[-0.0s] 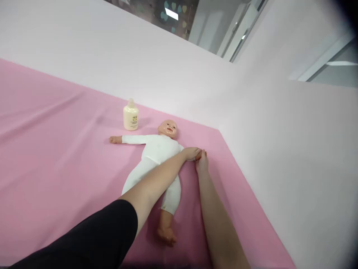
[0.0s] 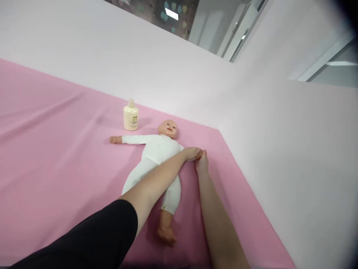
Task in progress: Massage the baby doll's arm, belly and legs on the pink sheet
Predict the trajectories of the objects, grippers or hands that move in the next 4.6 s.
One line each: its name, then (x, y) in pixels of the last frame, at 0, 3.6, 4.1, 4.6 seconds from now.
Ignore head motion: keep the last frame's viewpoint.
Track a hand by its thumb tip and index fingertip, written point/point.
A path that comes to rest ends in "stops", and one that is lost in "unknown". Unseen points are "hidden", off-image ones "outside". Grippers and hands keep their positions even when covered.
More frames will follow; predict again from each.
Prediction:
left hand: (201, 151)/(200, 155) (206, 156)/(200, 156) (202, 161)/(200, 155) (200, 162)/(200, 155)

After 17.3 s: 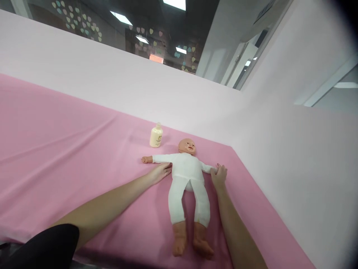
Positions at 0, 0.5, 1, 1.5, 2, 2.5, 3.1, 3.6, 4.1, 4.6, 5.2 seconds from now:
left hand: (170, 163)/(172, 164) (154, 150)/(156, 151) (174, 169)/(174, 168) (176, 174)/(177, 176) (175, 174)/(180, 173) (176, 175)/(179, 160) (175, 172)/(178, 157) (174, 172)/(177, 157) (173, 170)/(175, 155) (175, 171)/(176, 159) (174, 171)/(177, 159)
right hand: (212, 168)/(216, 164) (183, 159)/(183, 149) (170, 171)/(167, 156) (169, 174)/(167, 163) (171, 171)/(168, 165) (170, 169)/(172, 164) (176, 168)/(169, 162) (170, 172)/(171, 166) (173, 168)/(168, 161) (170, 170)/(168, 166) (168, 173)/(168, 165)

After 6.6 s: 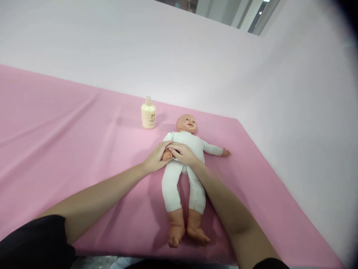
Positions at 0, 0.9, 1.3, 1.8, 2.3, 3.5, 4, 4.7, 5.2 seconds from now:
left hand: (173, 158)/(174, 142) (171, 156)/(179, 152) (169, 155)/(177, 143) (174, 160)/(174, 139) stops
right hand: (171, 149)/(165, 152) (167, 156)/(164, 151) (165, 157)/(168, 154) (172, 154)/(169, 154) (171, 146)/(167, 150) (174, 155)/(164, 148) (170, 155)/(171, 152) (169, 156)/(171, 151) (168, 159)/(172, 147)

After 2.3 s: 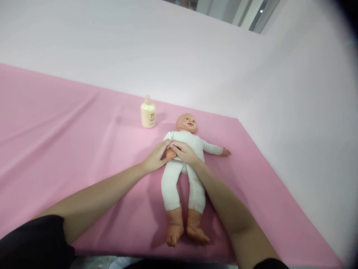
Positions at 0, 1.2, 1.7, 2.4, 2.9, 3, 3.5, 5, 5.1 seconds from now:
right hand: (171, 146)/(167, 149) (174, 155)/(164, 147) (170, 154)/(171, 151) (169, 156)/(170, 150) (167, 158)/(172, 146) (167, 158)/(172, 146) (171, 155)/(172, 146) (168, 153)/(162, 147) (168, 152)/(165, 148)

